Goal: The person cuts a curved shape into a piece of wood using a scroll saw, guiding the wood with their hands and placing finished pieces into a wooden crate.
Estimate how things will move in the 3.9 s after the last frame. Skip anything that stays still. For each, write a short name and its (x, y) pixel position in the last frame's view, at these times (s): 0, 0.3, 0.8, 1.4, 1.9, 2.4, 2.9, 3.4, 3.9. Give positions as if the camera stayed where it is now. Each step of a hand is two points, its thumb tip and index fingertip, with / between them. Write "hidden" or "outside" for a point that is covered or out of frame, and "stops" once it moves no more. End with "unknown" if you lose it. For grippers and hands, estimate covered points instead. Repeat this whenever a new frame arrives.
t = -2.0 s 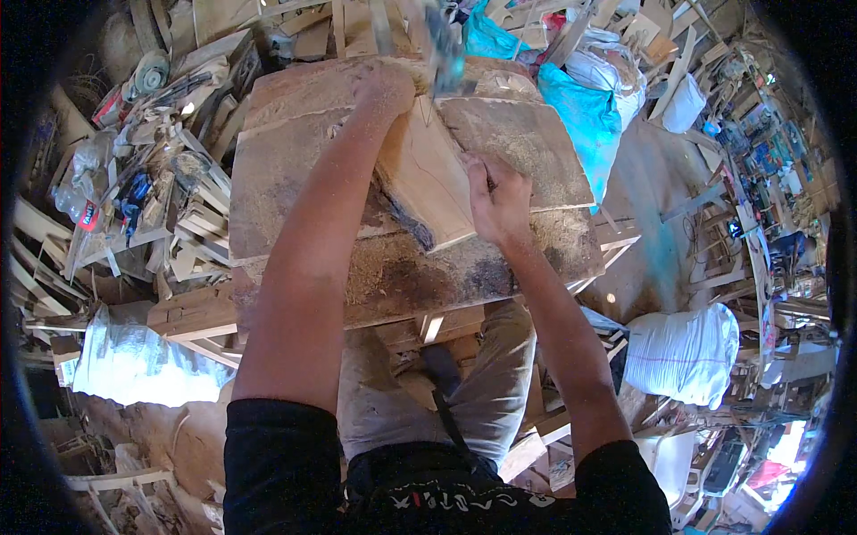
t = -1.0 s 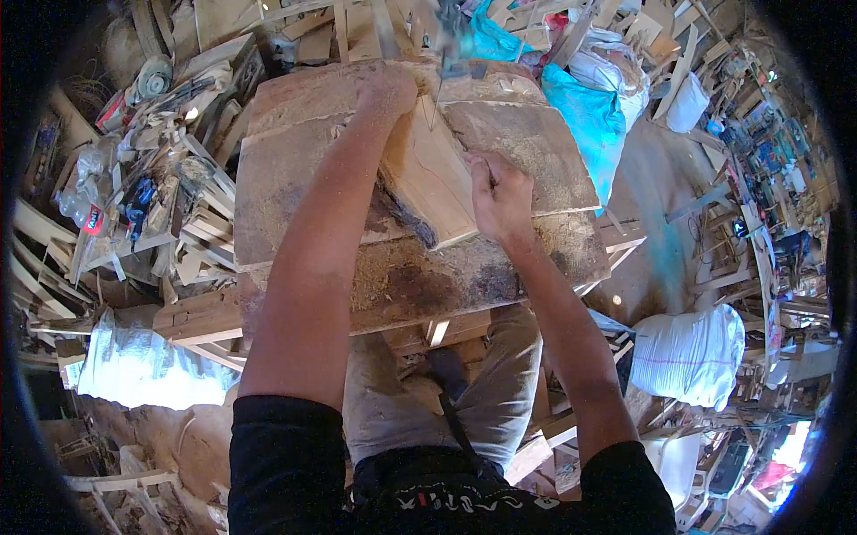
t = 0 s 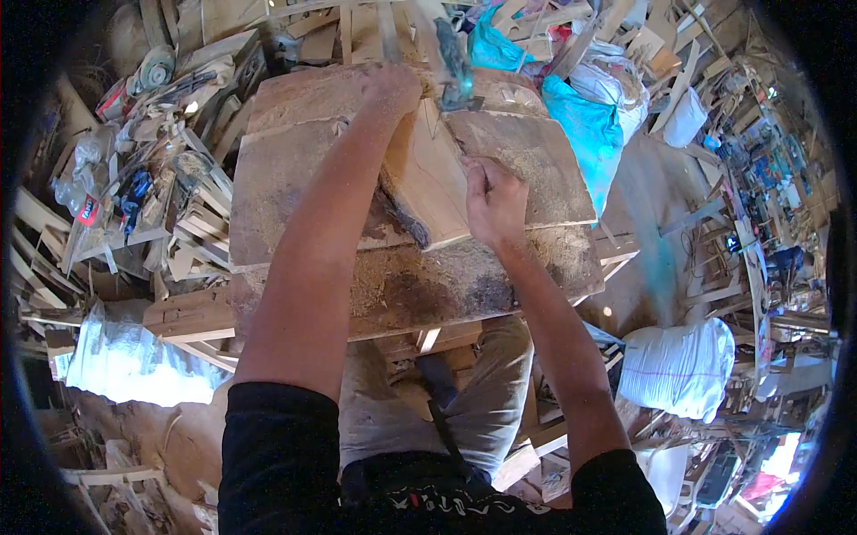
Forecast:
light wooden board with bark edge: (427, 175) (425, 171) (425, 166) (427, 166) (421, 160) (416, 155) (415, 157) (418, 153) (419, 150)
left hand: (406, 85)/(399, 72) (408, 81)/(400, 71) (414, 74)/(403, 67) (413, 75)/(407, 69) (410, 92)/(393, 66) (446, 231)/(392, 150) (447, 230)/(393, 149) (444, 224)/(397, 143) (443, 221)/(397, 139)
right hand: (476, 166)/(470, 161) (473, 164)/(467, 159) (473, 162)/(469, 156) (469, 161)/(465, 152) (461, 162)/(456, 151) (455, 135)/(454, 123) (449, 134)/(445, 118) stops

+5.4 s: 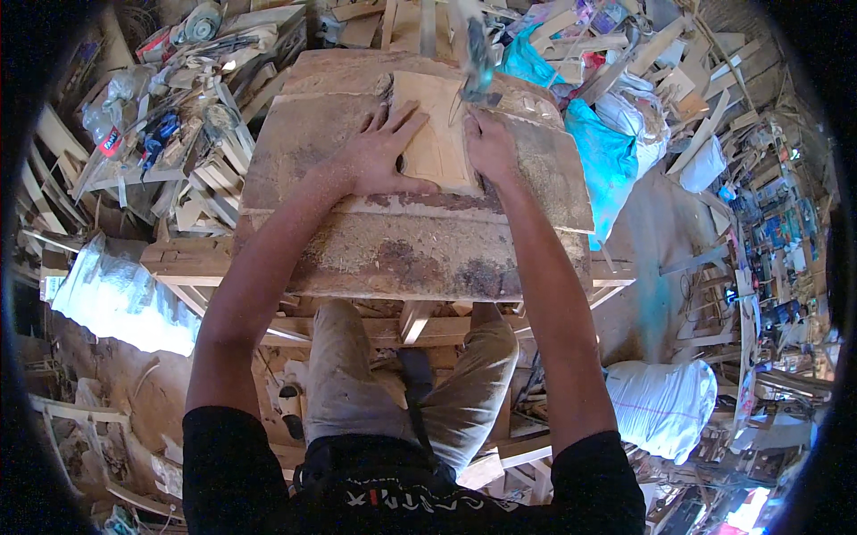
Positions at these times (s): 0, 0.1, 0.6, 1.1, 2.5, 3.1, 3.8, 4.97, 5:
light wooden board with bark edge: (434, 130) (434, 129) (431, 125) (433, 121) (434, 116) (433, 113) stops
right hand: (468, 119)/(471, 109) (469, 119)/(471, 107) (468, 119)/(472, 107) (472, 118)/(474, 106) (463, 106)/(472, 103) (461, 104)/(470, 106) (454, 102)/(469, 106) stops

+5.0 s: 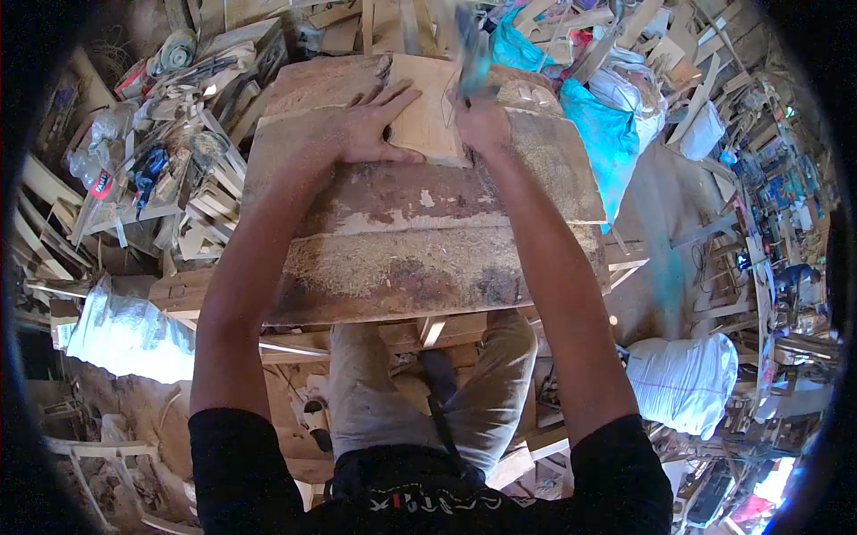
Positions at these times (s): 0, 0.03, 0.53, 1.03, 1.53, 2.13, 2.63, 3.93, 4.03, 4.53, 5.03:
light wooden board with bark edge: (426, 108) (427, 108) (430, 105) (432, 102) (431, 97) (436, 91) (432, 90) (422, 82) (423, 80) (405, 79) (404, 80)
left hand: (417, 162)/(417, 88) (417, 161)/(415, 88) (418, 159)/(421, 86) (417, 153)/(422, 83) (433, 117)/(421, 86) (440, 103)/(439, 93) (433, 101)/(434, 93) (426, 94)/(427, 82) (427, 93)/(428, 80) (417, 99)/(408, 86) (411, 94)/(406, 82)
right hand: (450, 93)/(468, 95) (450, 93)/(467, 95) (450, 94)/(472, 98) (454, 88)/(472, 90) (455, 85)/(471, 95) (465, 102)/(475, 88) (462, 100)/(468, 101) (452, 102)/(463, 102) (452, 99)/(461, 98) (436, 98)/(445, 94) (427, 111)/(437, 91)

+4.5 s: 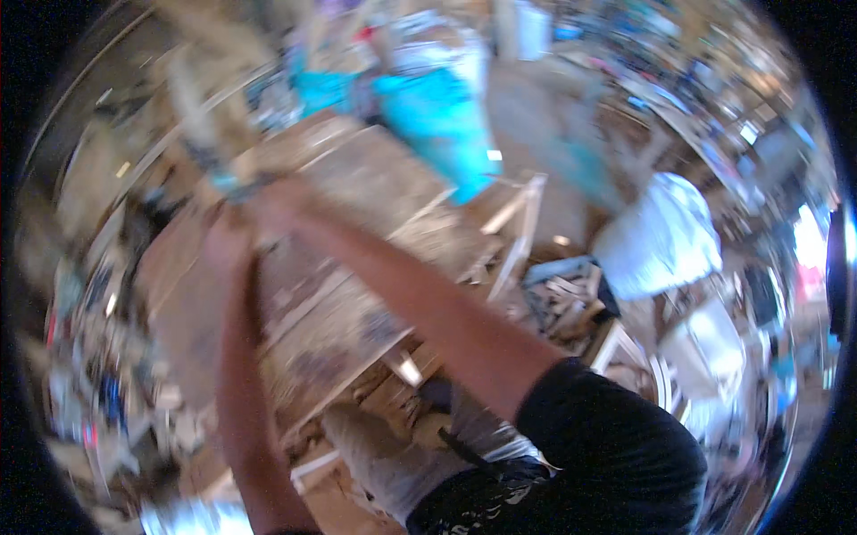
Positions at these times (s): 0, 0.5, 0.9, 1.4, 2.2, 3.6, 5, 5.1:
light wooden board with bark edge: (225, 207) (227, 206) (224, 194) (226, 189) (223, 198) (218, 290) (263, 338) (271, 339)
narrow wood offcut: hidden hidden hidden hidden (258, 196) (307, 178) hidden hidden
left hand: (243, 216)/(233, 208) (237, 215)/(230, 206) (240, 209)/(231, 196) (248, 201)/(240, 191) (241, 204)/(236, 191) (220, 324)/(215, 295) (271, 395)/(226, 342) (283, 395)/(233, 349)
right hand: (255, 204)/(261, 193) (260, 216)/(259, 192) (259, 205)/(261, 197) (263, 193)/(269, 187) (255, 198)/(260, 183) (315, 191)/(320, 167) (492, 338)/(486, 338) (458, 372)/(449, 367)

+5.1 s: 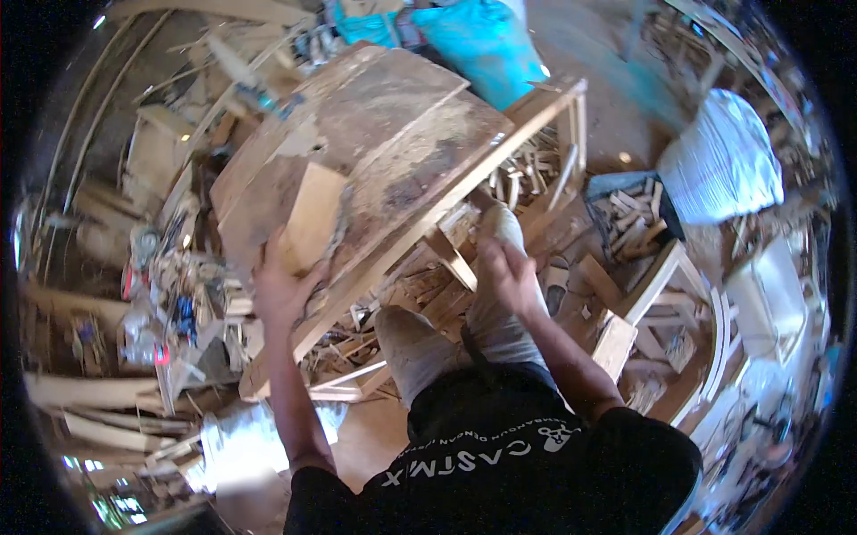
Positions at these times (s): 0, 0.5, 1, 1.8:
light wooden board with bark edge: (315, 218) (421, 199) (416, 203) (359, 193)
left hand: (323, 266)/(282, 229) (343, 271)/(320, 248) (299, 278)/(279, 266) (297, 151)/(278, 144)
right hand: (491, 251)/(485, 249) (465, 241)/(462, 199) (470, 216)/(458, 177) (403, 250)/(363, 190)

